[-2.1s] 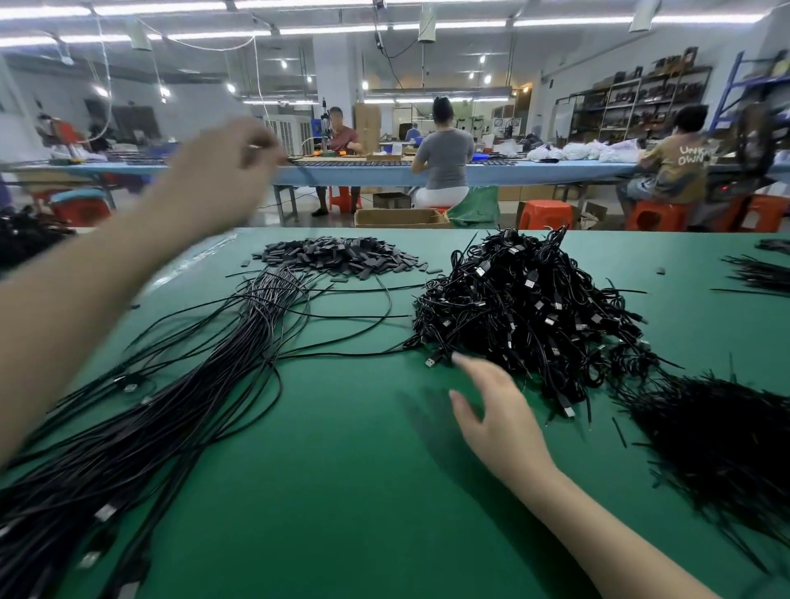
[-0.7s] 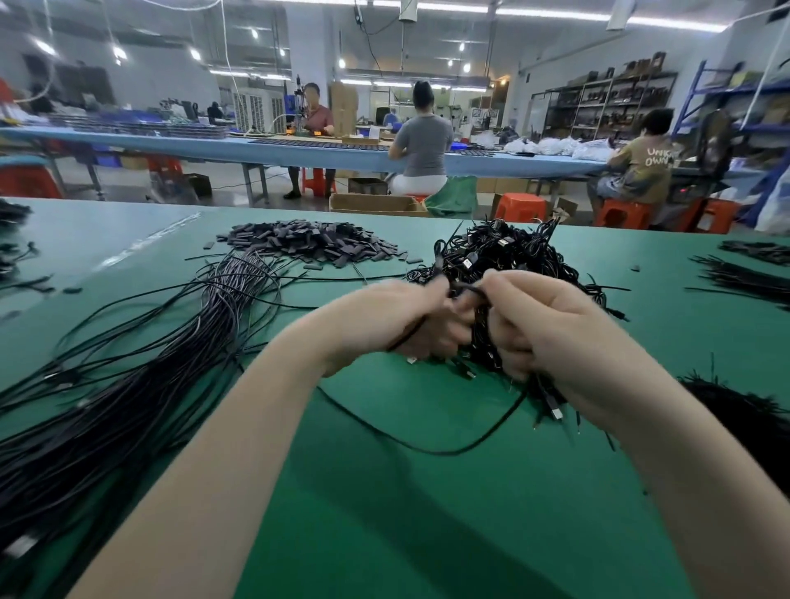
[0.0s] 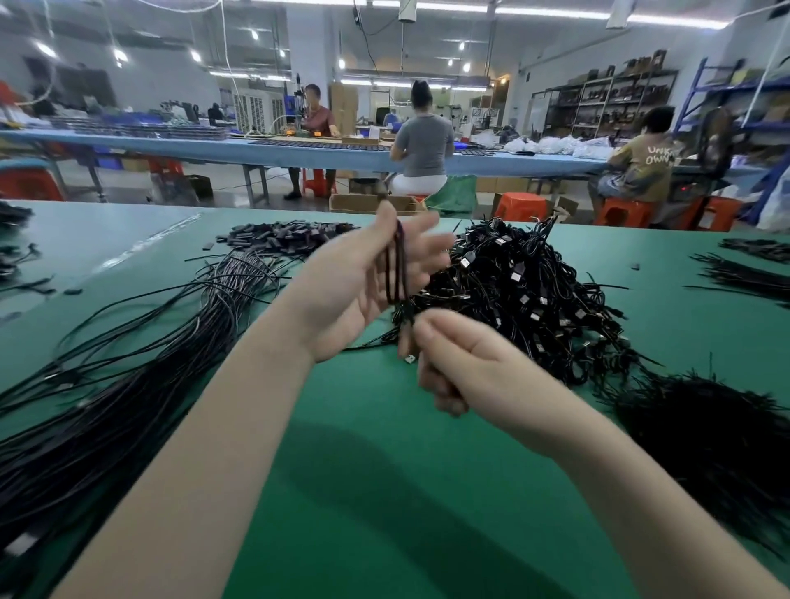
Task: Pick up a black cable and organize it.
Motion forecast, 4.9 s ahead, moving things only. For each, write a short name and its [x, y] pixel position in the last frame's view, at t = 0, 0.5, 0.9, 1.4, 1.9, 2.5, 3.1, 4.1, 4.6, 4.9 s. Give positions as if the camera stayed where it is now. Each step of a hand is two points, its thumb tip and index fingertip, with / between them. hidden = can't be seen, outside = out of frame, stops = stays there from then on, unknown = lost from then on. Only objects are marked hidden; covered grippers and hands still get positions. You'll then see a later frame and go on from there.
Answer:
black USB cable: [397, 274] [421, 295] [397, 251] [435, 320] [445, 303] [480, 358] [468, 346] [406, 242] [463, 298] [496, 336]
black twist tie: hidden hidden hidden hidden hidden hidden hidden [672, 356] [445, 280] [444, 267]
left hand: [395, 210]/[443, 228] [430, 262]/[458, 287] [403, 211]/[423, 237] [446, 275]/[467, 303] [454, 267]/[467, 297] [477, 343]/[482, 337] [467, 345]/[440, 354] [403, 244]/[406, 283] [471, 307]/[451, 338] [499, 339]/[469, 345]
right hand: [412, 319]/[401, 357] [470, 270]/[461, 311] [431, 320]/[410, 339] [449, 303]/[429, 319] [424, 315]/[442, 345] [465, 362]/[493, 392] [613, 371]/[606, 333] [660, 355]/[675, 364] [454, 277]/[455, 270] [487, 294]/[475, 287]

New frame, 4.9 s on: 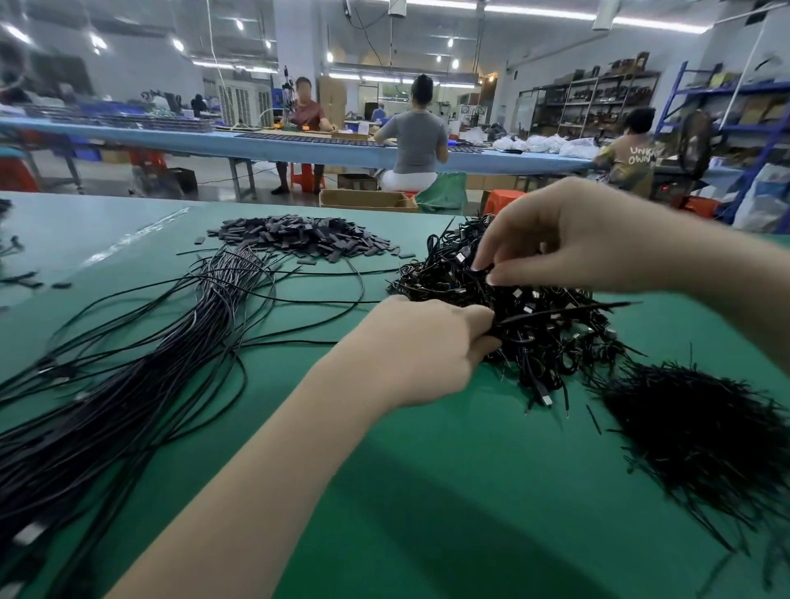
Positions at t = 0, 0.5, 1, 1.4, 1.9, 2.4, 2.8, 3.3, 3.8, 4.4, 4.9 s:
black USB cable: [496, 324] [436, 224] [440, 257] [442, 267] [423, 278] [436, 250] [436, 270] [456, 279] [460, 250] [474, 168] hidden
black twist tie: [448, 257] [445, 238] [442, 275] [445, 278] [435, 277] [445, 265] [442, 268] [459, 265] [460, 257] [479, 165] hidden
left hand: [499, 327]/[470, 332] [435, 227]/[452, 235] [437, 259]/[451, 269] [436, 266]/[423, 313] [429, 241]/[462, 269] [451, 246]/[429, 278] [419, 268]/[453, 244] [455, 256]/[434, 228] [456, 258]/[468, 244] [403, 246]/[407, 234] [249, 283]/[261, 280]
right hand: [489, 283]/[478, 277] [469, 231]/[503, 235] [441, 278]/[438, 281] [451, 278]/[449, 289] [444, 294]/[442, 291] [459, 267]/[458, 271] [459, 271]/[451, 263] [484, 265]/[471, 263] [470, 264]/[465, 266] [497, 159]/[495, 164] [419, 386]/[418, 372]

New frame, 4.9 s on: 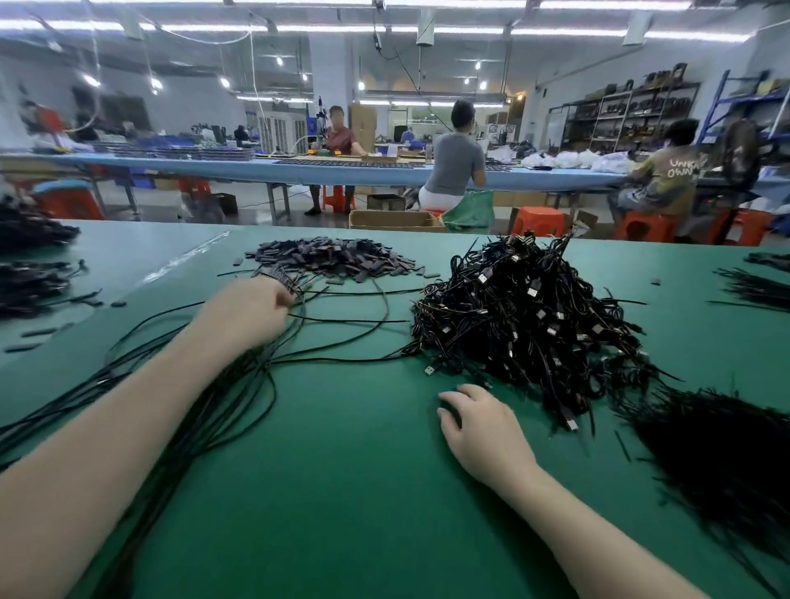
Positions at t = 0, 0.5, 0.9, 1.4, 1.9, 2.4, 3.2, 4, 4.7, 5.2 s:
black USB cable: hidden [146, 350] [341, 132] [501, 269] [454, 291] [433, 309] [375, 290] [424, 302] [419, 295] [441, 297]
left hand: [281, 304]/[292, 301] [148, 344]/[126, 355] [346, 127]/[359, 136] [441, 316]/[442, 322] [432, 277]/[431, 261] [391, 197]/[424, 223] [395, 255]/[420, 306] [444, 274]/[463, 305] [426, 248]/[437, 270] [449, 259]/[459, 290]
right hand: [440, 406]/[440, 392] [448, 407]/[440, 400] [448, 300]/[474, 246] [538, 260]/[530, 282] [455, 308]/[444, 330] [422, 302]/[402, 337] [433, 307]/[455, 348] [460, 264]/[457, 300] [429, 299]/[420, 307] [423, 309]/[422, 330]

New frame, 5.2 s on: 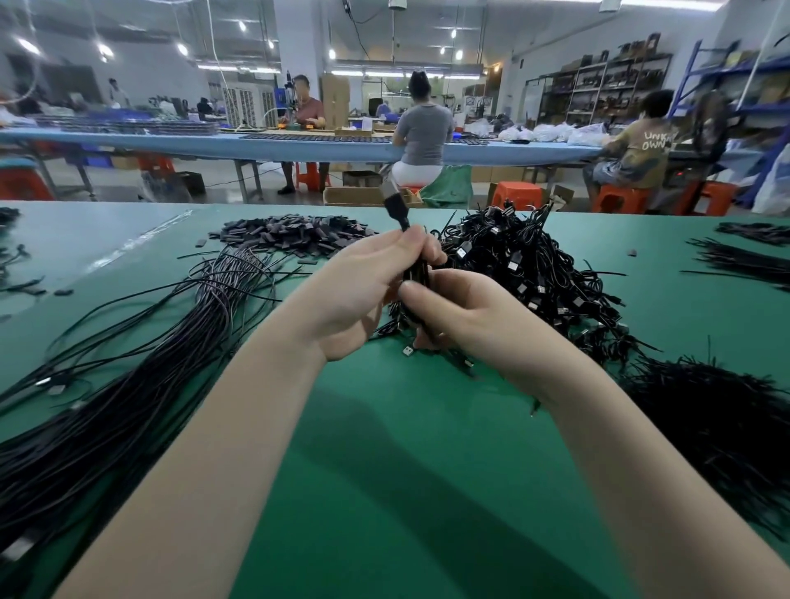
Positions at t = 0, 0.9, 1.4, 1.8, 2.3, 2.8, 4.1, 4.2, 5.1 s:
black USB cable: [417, 272] [487, 370] [476, 387] [446, 233] [421, 236] [434, 241] [466, 269] [475, 288] [452, 245]
black twist tie: hidden hidden hidden hidden hidden hidden [584, 278] [524, 287] [457, 258]
left hand: [424, 228]/[437, 264] [466, 354]/[474, 348] [473, 385]/[449, 395] [445, 233]/[441, 273] [424, 232]/[421, 269] [436, 239]/[430, 276] [477, 280]/[449, 307] [490, 304]/[455, 329] [452, 246]/[457, 278]
right hand: [397, 286]/[397, 309] [474, 379]/[489, 385] [635, 358]/[649, 319] [695, 386]/[710, 394] [697, 387]/[717, 390] [705, 381]/[727, 387] [589, 284]/[585, 287] [531, 289]/[530, 296] [456, 257]/[460, 260]

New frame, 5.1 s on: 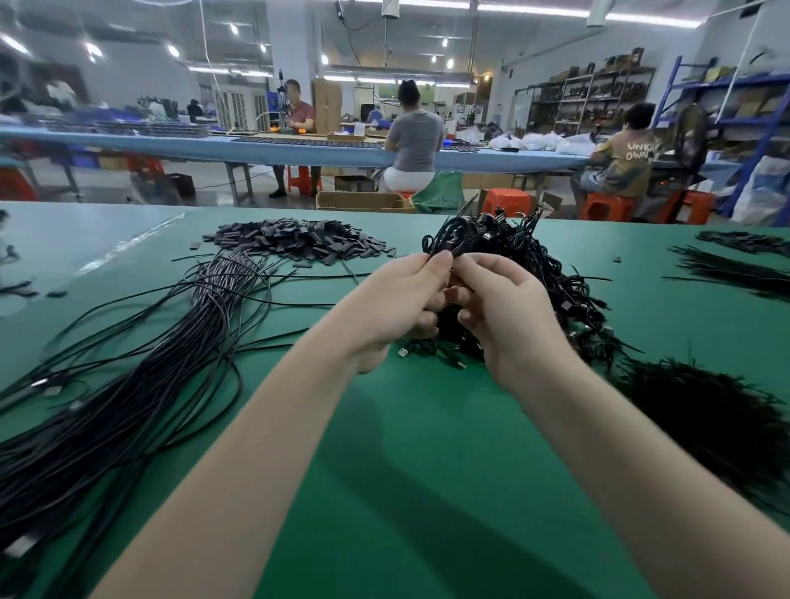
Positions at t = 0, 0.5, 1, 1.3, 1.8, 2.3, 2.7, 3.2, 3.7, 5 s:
black USB cable: [447, 251] [438, 264] [436, 269] [435, 266] [435, 263] [441, 265] [441, 269] [445, 264] [447, 269] [447, 255]
black twist tie: [452, 263] [439, 275] [441, 275] [442, 273] [442, 270] [434, 276] [442, 276] [455, 262] [458, 268] [454, 261]
left hand: [447, 251]/[452, 282] [433, 260]/[441, 268] [434, 256]/[446, 274] [431, 248]/[429, 271] [428, 239]/[426, 266] [432, 248]/[440, 269] [435, 250]/[442, 281] [452, 251]/[456, 295] [438, 256]/[470, 267] [446, 271]/[460, 258]
right hand: [450, 262]/[454, 265] [440, 273]/[437, 281] [441, 276]/[445, 283] [447, 273]/[448, 278] [448, 268]/[452, 276] [435, 280]/[433, 281] [448, 273]/[444, 279] [476, 264]/[472, 272] [471, 263]/[463, 267] [472, 254]/[468, 262]

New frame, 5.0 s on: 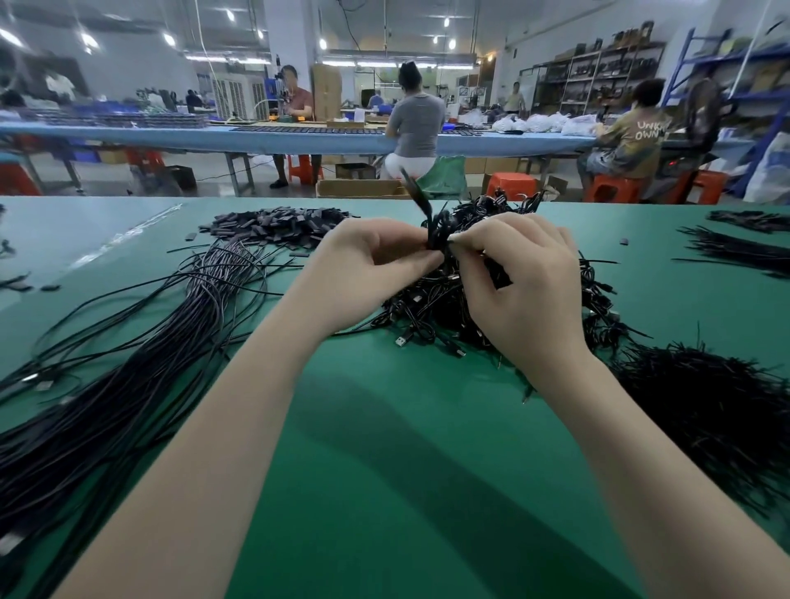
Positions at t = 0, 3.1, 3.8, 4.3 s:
black USB cable: hidden [200, 72] [471, 247] [395, 332]
left hand: [438, 254]/[453, 240] [179, 51]/[178, 64] [353, 229]/[359, 223] [328, 156]/[309, 183]
right hand: [466, 235]/[462, 244] [408, 305]/[417, 255] [503, 234]/[489, 264] [392, 331]/[399, 370]

